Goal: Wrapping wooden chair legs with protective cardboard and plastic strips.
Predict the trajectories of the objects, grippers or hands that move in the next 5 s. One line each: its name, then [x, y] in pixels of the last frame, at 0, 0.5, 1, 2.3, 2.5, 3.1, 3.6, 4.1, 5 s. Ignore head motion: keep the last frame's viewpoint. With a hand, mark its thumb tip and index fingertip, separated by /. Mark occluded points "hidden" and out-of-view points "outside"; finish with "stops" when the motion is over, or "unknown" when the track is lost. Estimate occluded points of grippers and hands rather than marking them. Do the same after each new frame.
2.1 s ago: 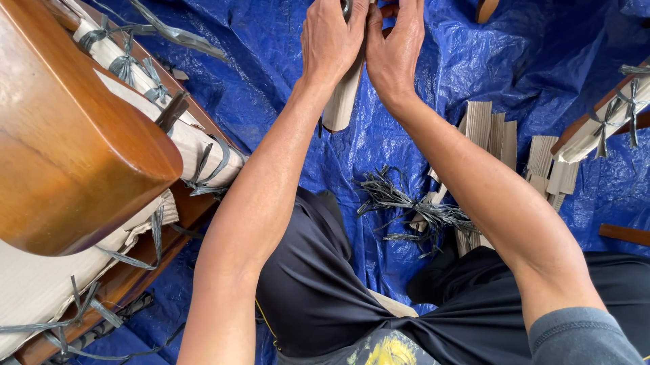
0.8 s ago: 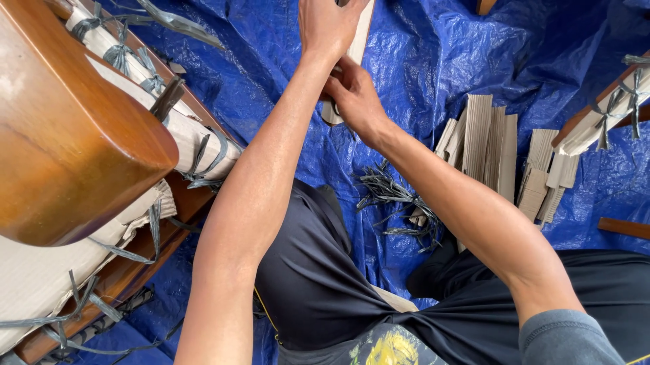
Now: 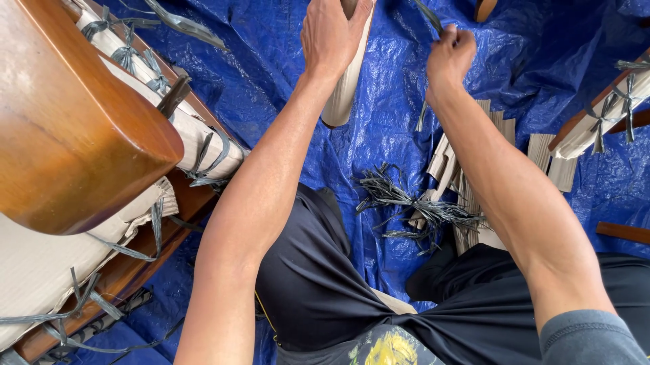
folded corrugated cardboard strip: [351, 59] [353, 54] [352, 47] [352, 33] [349, 29] [364, 24] [351, 22] outside outside
grey plastic tie strip: [440, 30] [387, 3] outside [346, 38] [340, 35] [355, 6] outside [363, 21] [378, 25]
left hand: outside outside outside [343, 3]/outside [343, 2]/outside outside [356, 1]/outside [374, 8]/[370, 3] [364, 4]/[353, 13]
right hand: [453, 24]/[442, 36] [388, 2]/[382, 8] [357, 13]/[355, 4] [383, 9]/outside [366, 7]/outside [364, 11]/[367, 1] [370, 3]/outside [369, 12]/outside [378, 22]/[375, 5]

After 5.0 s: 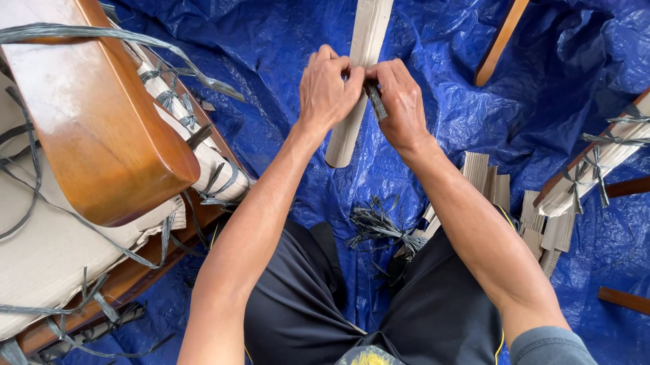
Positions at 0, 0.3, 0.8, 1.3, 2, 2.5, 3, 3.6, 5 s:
grey plastic tie strip: [372, 89] [371, 90] [371, 67] [369, 60] [371, 60] [369, 61] [379, 61] [377, 61] [395, 44]
left hand: [361, 70]/[352, 75] [365, 67]/[366, 82] [363, 57]/[364, 58] [350, 44]/[346, 28] [360, 39]/[349, 55] [330, 34]/[348, 44] [327, 22]/[335, 43] [331, 28]/[337, 47] [400, 44]/[395, 31]
right hand: [371, 88]/[368, 75] [371, 91]/[370, 79] [373, 74]/[379, 70] [373, 68]/[383, 67] [375, 70]/[384, 70] [386, 72]/[394, 73] [413, 67]/[420, 74] [387, 65]/[386, 64] [384, 55]/[385, 57]

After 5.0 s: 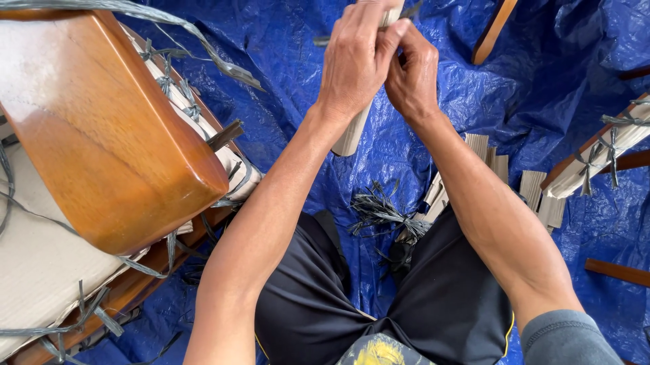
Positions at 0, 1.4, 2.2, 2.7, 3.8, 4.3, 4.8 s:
grey plastic tie strip: [394, 22] [390, 27] [381, 33] [381, 36] hidden hidden hidden
bundle of grey plastic strips: [391, 215] [391, 215] [391, 215] [391, 215] [400, 217] [399, 183] [448, 122]
left hand: [402, 22]/[395, 8] [377, 24]/[386, 17] [368, 19]/[367, 14] [356, 14]/[357, 11] unknown
right hand: [380, 35]/[381, 37] [389, 29]/[399, 28] [388, 36]/[399, 37] [387, 45]/[397, 46] [406, 221]/[416, 198] [399, 195]/[407, 185] [454, 138]/[476, 136]

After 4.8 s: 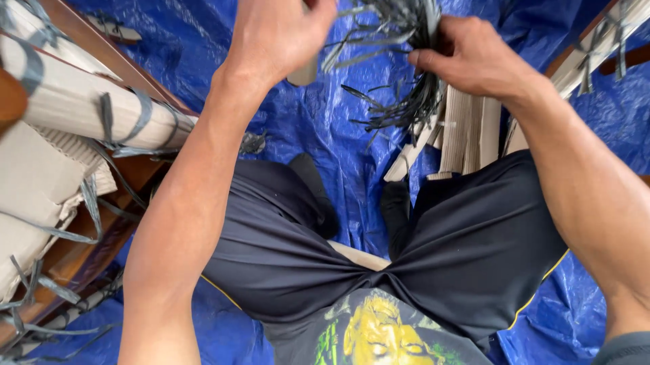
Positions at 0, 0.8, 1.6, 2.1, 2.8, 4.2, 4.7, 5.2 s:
bundle of grey plastic strips: [411, 46] [483, 70] [381, 141] stops
thin grey plastic tie strip: hidden [393, 149] [373, 44] [372, 31] [327, 41] [324, 26] outside outside
left hand: [339, 24]/[337, 25] [379, 152]/[383, 150] [363, 41]/[363, 39] [335, 44]/outside [305, 20]/outside [326, 11]/outside outside/[315, 9] outside
right hand: [415, 62]/[442, 56] [472, 71]/[495, 62] [383, 31]/[372, 53] [384, 30]/[372, 37] [331, 41]/[327, 34] [333, 21]/[326, 11] [317, 4]/outside [329, 11]/[344, 12]

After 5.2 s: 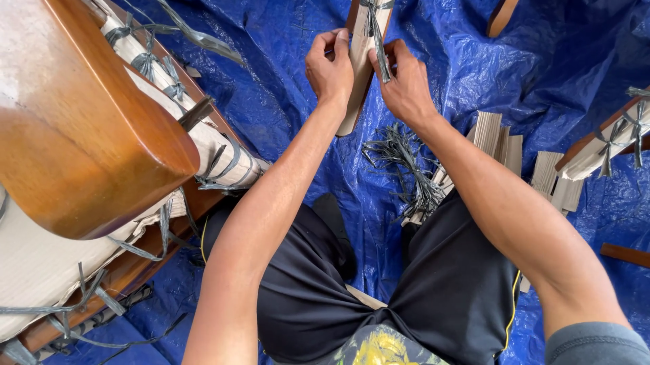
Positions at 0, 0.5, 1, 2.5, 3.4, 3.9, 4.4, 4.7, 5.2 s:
thin grey plastic tie strip: [341, 39] [338, 36] [336, 36] [348, 43] [370, 40] [360, 34] [368, 32] [369, 32] [379, 35]
left hand: [342, 32]/[343, 33] [348, 34]/[346, 44] [341, 34]/[340, 39] [357, 38]/[358, 27] [371, 28]/[368, 22] [357, 30]/[354, 29] [366, 23]/[371, 35] [344, 14]/[355, 20] [350, 2]/[353, 5]
right hand: [369, 52]/[380, 55] [357, 88]/[362, 83] [358, 73]/[359, 77] [350, 38]/[355, 35] [356, 41]/[358, 33] [365, 41]/[365, 32] [369, 41]/[377, 35] [384, 43]/[391, 43] [405, 34]/[411, 37]

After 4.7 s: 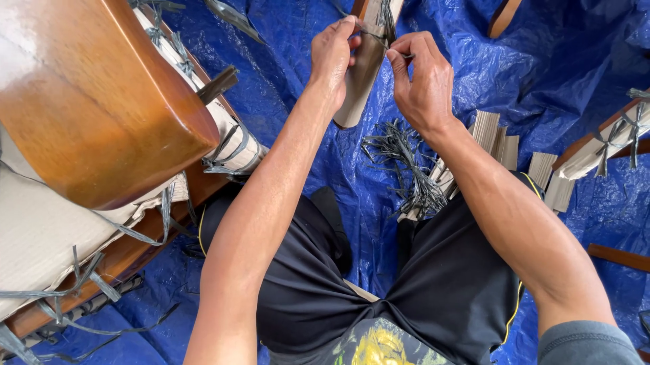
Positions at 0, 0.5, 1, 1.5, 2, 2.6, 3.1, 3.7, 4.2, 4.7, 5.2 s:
thin grey plastic tie strip: [376, 38] [386, 41] [375, 24] [368, 27] [378, 35] [370, 31] [378, 28] [383, 32] [382, 29] [382, 24] [382, 32]
left hand: [351, 18]/[360, 24] [358, 7]/[360, 10] [377, 26]/[369, 23] [359, 31]/[358, 22] [378, 32]/[365, 37] [373, 34]/[371, 26] [375, 23]/[367, 29] [377, 24]/[374, 29] [379, 32]/[373, 27] [381, 26]/[375, 28] [379, 28]/[381, 32]
right hand: [392, 51]/[399, 50] [414, 42]/[420, 46] [380, 35]/[384, 24] [379, 31]/[379, 26] [374, 34]/[377, 24] [377, 35]/[379, 28] [380, 38]/[388, 27] [384, 40]/[394, 34] [386, 34]/[390, 25] [384, 30]/[395, 25] [383, 35]/[392, 31]

